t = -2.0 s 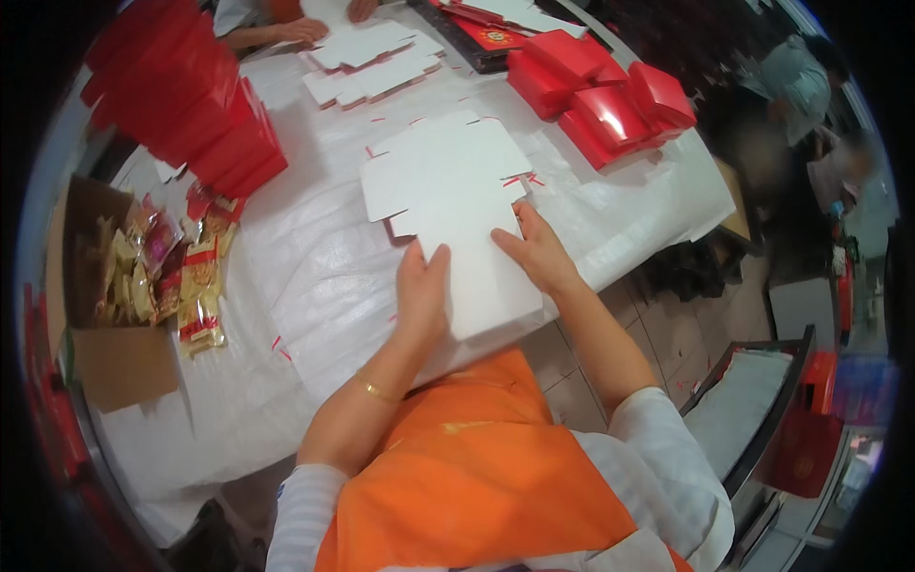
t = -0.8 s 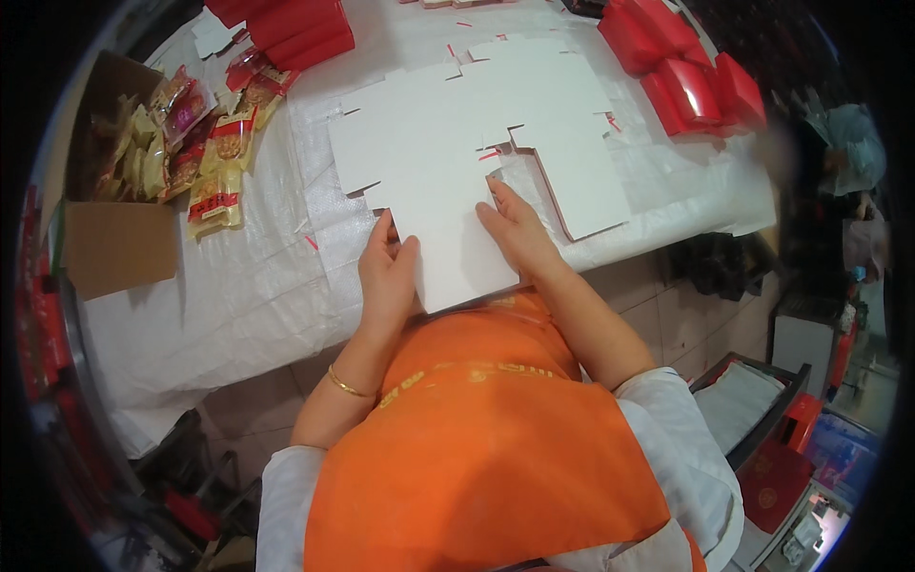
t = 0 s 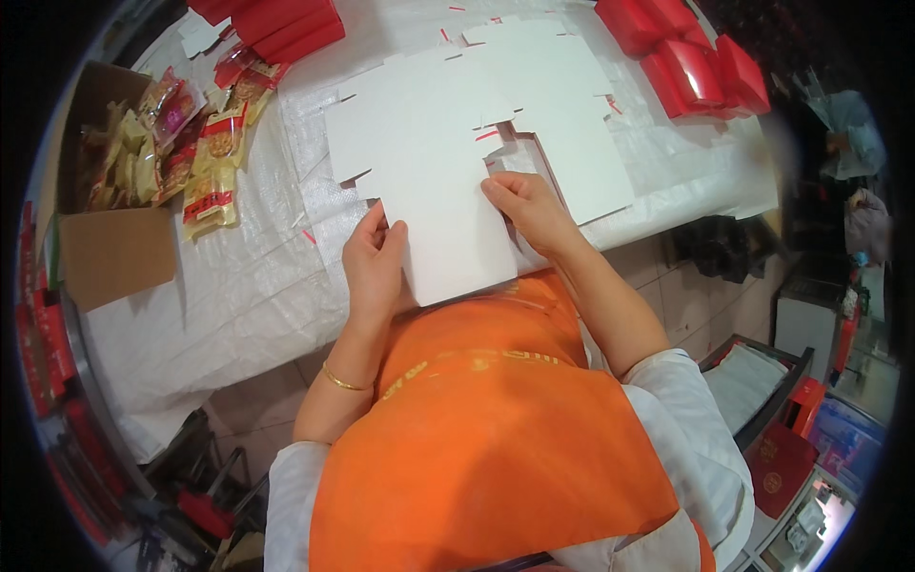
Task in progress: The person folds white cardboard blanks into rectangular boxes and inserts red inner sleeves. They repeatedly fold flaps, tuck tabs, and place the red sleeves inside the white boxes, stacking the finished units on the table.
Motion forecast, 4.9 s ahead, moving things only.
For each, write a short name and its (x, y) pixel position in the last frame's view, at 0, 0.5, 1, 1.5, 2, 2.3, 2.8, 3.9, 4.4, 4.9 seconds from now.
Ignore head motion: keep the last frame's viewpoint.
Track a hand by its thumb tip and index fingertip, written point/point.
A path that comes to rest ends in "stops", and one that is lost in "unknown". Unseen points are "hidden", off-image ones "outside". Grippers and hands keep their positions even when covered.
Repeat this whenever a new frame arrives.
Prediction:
white and red cardboard box blank: (429, 163) (435, 169) (440, 161) (432, 158) (408, 157) (421, 150) (407, 188) (401, 171) (407, 171) (402, 179)
white and red cardboard box blank: hidden hidden (463, 160) (444, 154) (502, 142) (557, 117) (563, 96) stops
left hand: (402, 224)/(394, 199) (437, 234)/(453, 214) (442, 241)/(459, 217) (432, 244)/(453, 216) (427, 240)/(437, 220) (413, 246)/(431, 216) (404, 239)/(393, 219) (393, 234)/(389, 218) (393, 224)/(381, 206) (399, 283)/(407, 260)
right hand: (482, 185)/(475, 202) (430, 248)/(464, 239) (433, 250)/(463, 244) (428, 247)/(457, 248) (546, 203)/(552, 201) (600, 151)/(600, 144) (482, 213)/(448, 195) (454, 221)/(442, 196) (450, 202)/(449, 182) (475, 284)/(446, 266)

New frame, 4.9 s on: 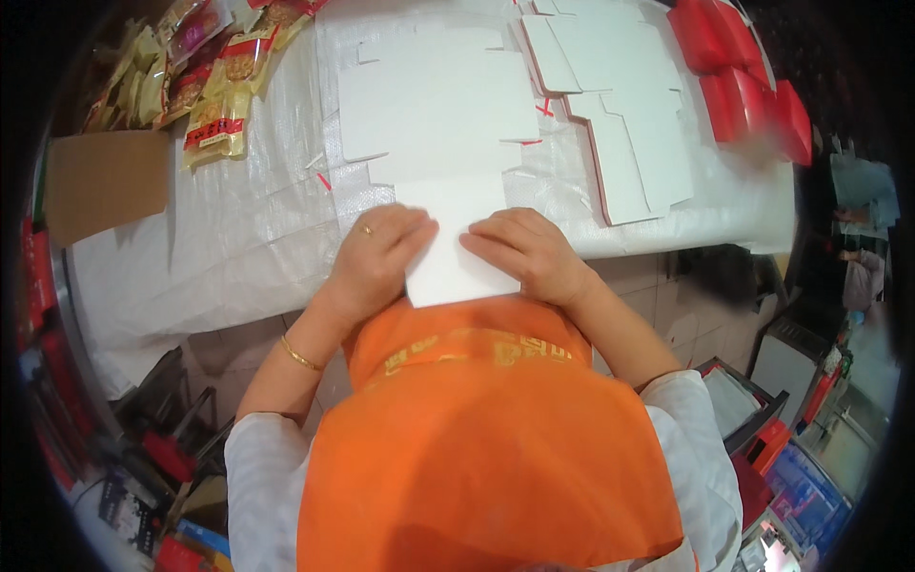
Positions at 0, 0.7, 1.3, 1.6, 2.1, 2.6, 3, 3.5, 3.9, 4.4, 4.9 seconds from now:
white and red cardboard box blank: (440, 136) (440, 116) (440, 118) (440, 120) (440, 117) (437, 94) (442, 113) (444, 133) (424, 157) (412, 172) (407, 176)
left hand: (414, 247)/(429, 225) (438, 272)/(443, 254) (436, 261)/(434, 250) (435, 251)/(423, 246) (428, 262)/(404, 243) (429, 242)/(408, 225) (380, 183)/(397, 151) (420, 197)/(429, 187) (386, 238)/(399, 204) (359, 257)/(372, 229) (361, 259)/(371, 240)
right hand: (496, 264)/(470, 240) (486, 263)/(474, 255) (478, 251)/(486, 246) (480, 244)/(493, 243) (483, 255)/(498, 239) (470, 241)/(466, 227) (539, 235)/(530, 227) (542, 219)/(525, 185) (462, 225)/(453, 206) (451, 242)/(438, 232) (446, 250)/(433, 236)

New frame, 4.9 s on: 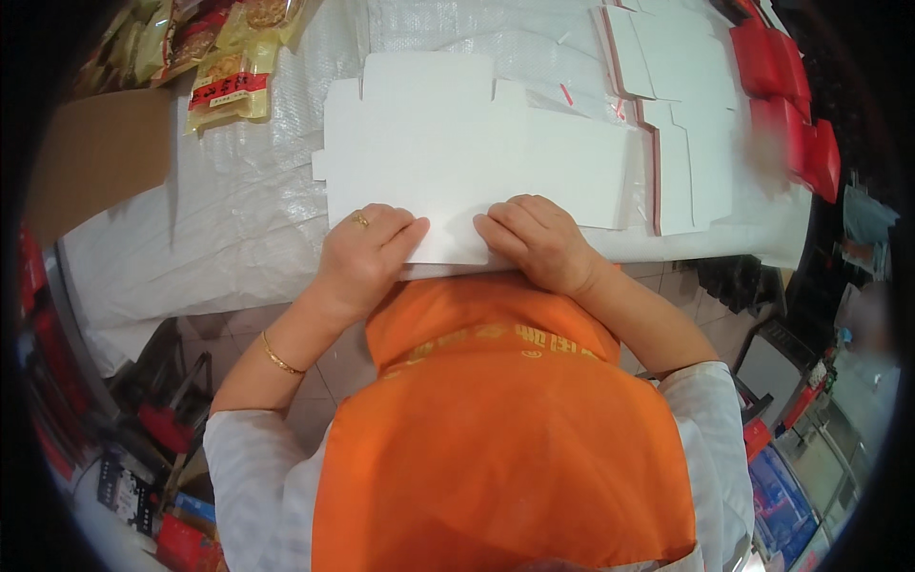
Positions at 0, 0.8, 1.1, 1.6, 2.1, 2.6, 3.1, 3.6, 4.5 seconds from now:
white and red cardboard box blank: (465, 157) (468, 137) (468, 131) (467, 128) (476, 136) (477, 132) (471, 145) (462, 153) (456, 136)
left hand: (404, 244)/(420, 226) (409, 199)/(400, 175) (392, 201)/(388, 173) (412, 206)/(397, 168) (414, 197)/(397, 172) (417, 201)/(399, 172) (401, 216)/(403, 192) (401, 258)/(415, 240) (410, 232)/(404, 225)
right hand: (497, 242)/(488, 228) (474, 204)/(500, 203) (473, 206)/(500, 194) (473, 200)/(497, 180) (500, 226)/(506, 215) (500, 198)/(519, 183) (471, 228)/(473, 217) (469, 257)/(470, 252) (477, 225)/(479, 224)

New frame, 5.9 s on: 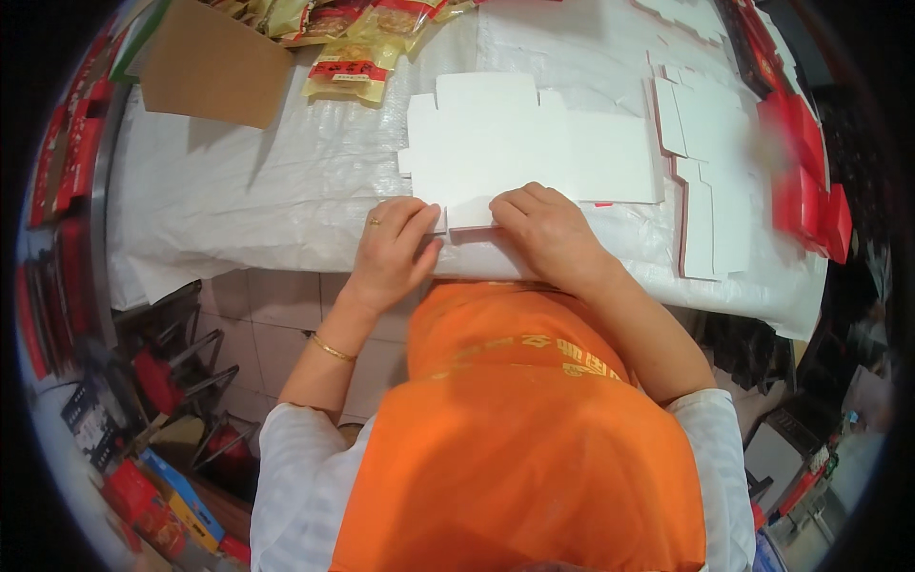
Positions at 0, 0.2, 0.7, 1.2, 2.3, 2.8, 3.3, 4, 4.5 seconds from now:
white and red cardboard box blank: (518, 154) (516, 154) (520, 155) (522, 155) (489, 160) (519, 145) (519, 142) (518, 148) (523, 141)
left hand: (430, 242)/(436, 212) (431, 234)/(443, 212) (439, 217)/(441, 209) (438, 216)/(426, 192) (445, 252)/(455, 223) (516, 245)/(527, 232) (504, 237)/(512, 223) (483, 223)/(467, 200) (483, 221)/(461, 196)
right hand: (506, 232)/(501, 220) (511, 230)/(504, 218) (509, 234)/(501, 225) (507, 232)/(501, 229) (541, 244)/(531, 230) (551, 261)/(551, 239) (545, 237)/(555, 230) (543, 223)/(556, 210) (559, 225)/(573, 216)

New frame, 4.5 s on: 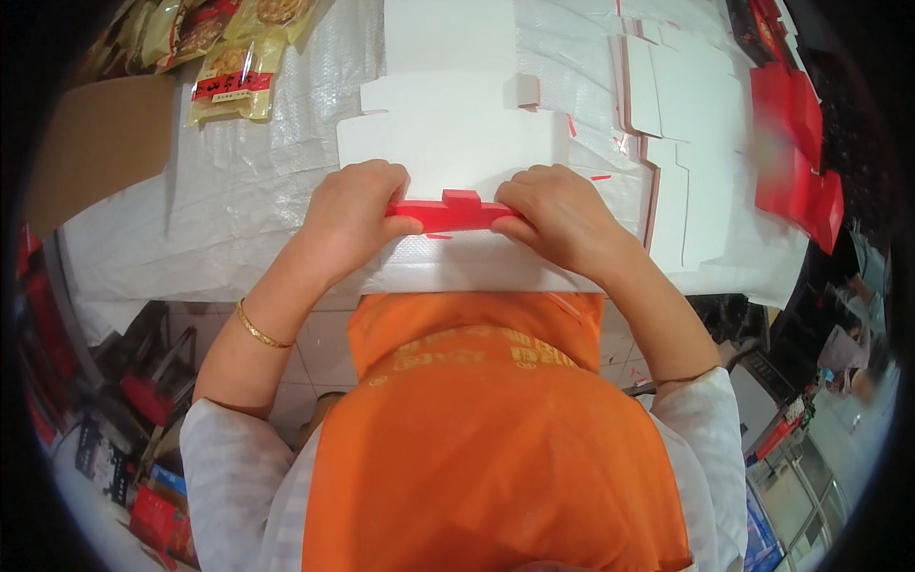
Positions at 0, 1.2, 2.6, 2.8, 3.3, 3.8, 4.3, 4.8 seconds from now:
white and red cardboard box blank: (452, 126) (452, 124) (441, 128) (424, 110) (433, 139) (445, 144) (448, 156) (454, 187)
left hand: (410, 228)/(381, 206) (440, 232)/(439, 225) (463, 243)/(451, 235) (460, 246)/(451, 229) (407, 251)/(428, 235) (465, 265)/(466, 265) (418, 231)/(444, 212) (462, 266)/(481, 248)
right hand: (500, 224)/(517, 211) (463, 237)/(478, 225) (470, 242)/(488, 233) (469, 234)/(483, 222) (507, 250)/(520, 243) (484, 272)/(488, 248) (515, 261)/(513, 252) (520, 280)/(510, 261)

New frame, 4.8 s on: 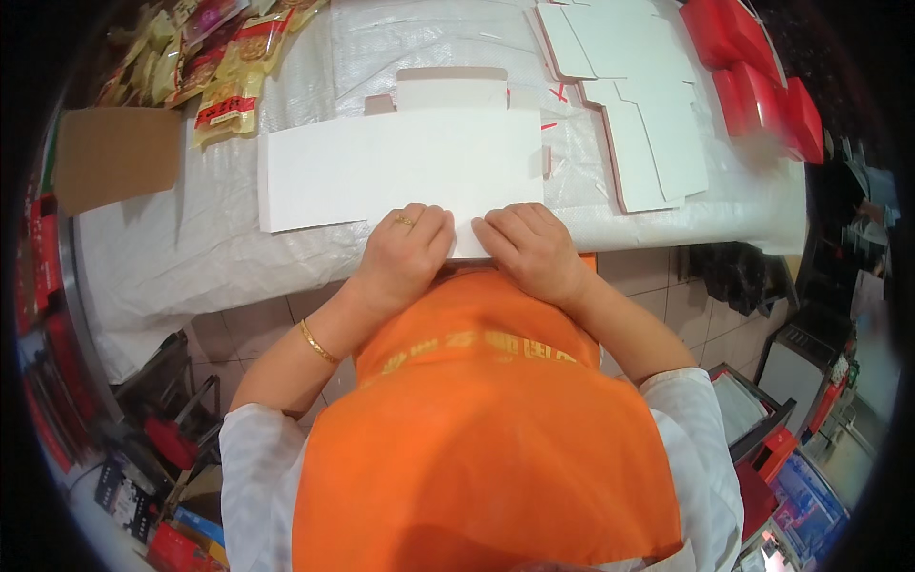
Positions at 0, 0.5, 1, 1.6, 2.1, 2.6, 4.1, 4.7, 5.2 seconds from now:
white and red cardboard box blank: (415, 166) (418, 179) (418, 170) (411, 148) (408, 135) (410, 151) (414, 135) (411, 140) (405, 141)
left hand: (437, 241)/(449, 217) (420, 268)/(429, 252) (411, 248)/(434, 223) (432, 208)/(420, 172) (431, 199)/(426, 171) (430, 249)/(440, 229) (462, 220)/(462, 211) (460, 218)/(455, 211) (464, 220)/(455, 213)
right hand: (497, 246)/(481, 226) (503, 262)/(493, 246) (501, 249)/(484, 220) (478, 203)/(501, 183) (478, 197)/(490, 170) (495, 244)/(485, 230) (489, 219)/(490, 209) (528, 213)/(517, 194) (507, 190)/(516, 180)

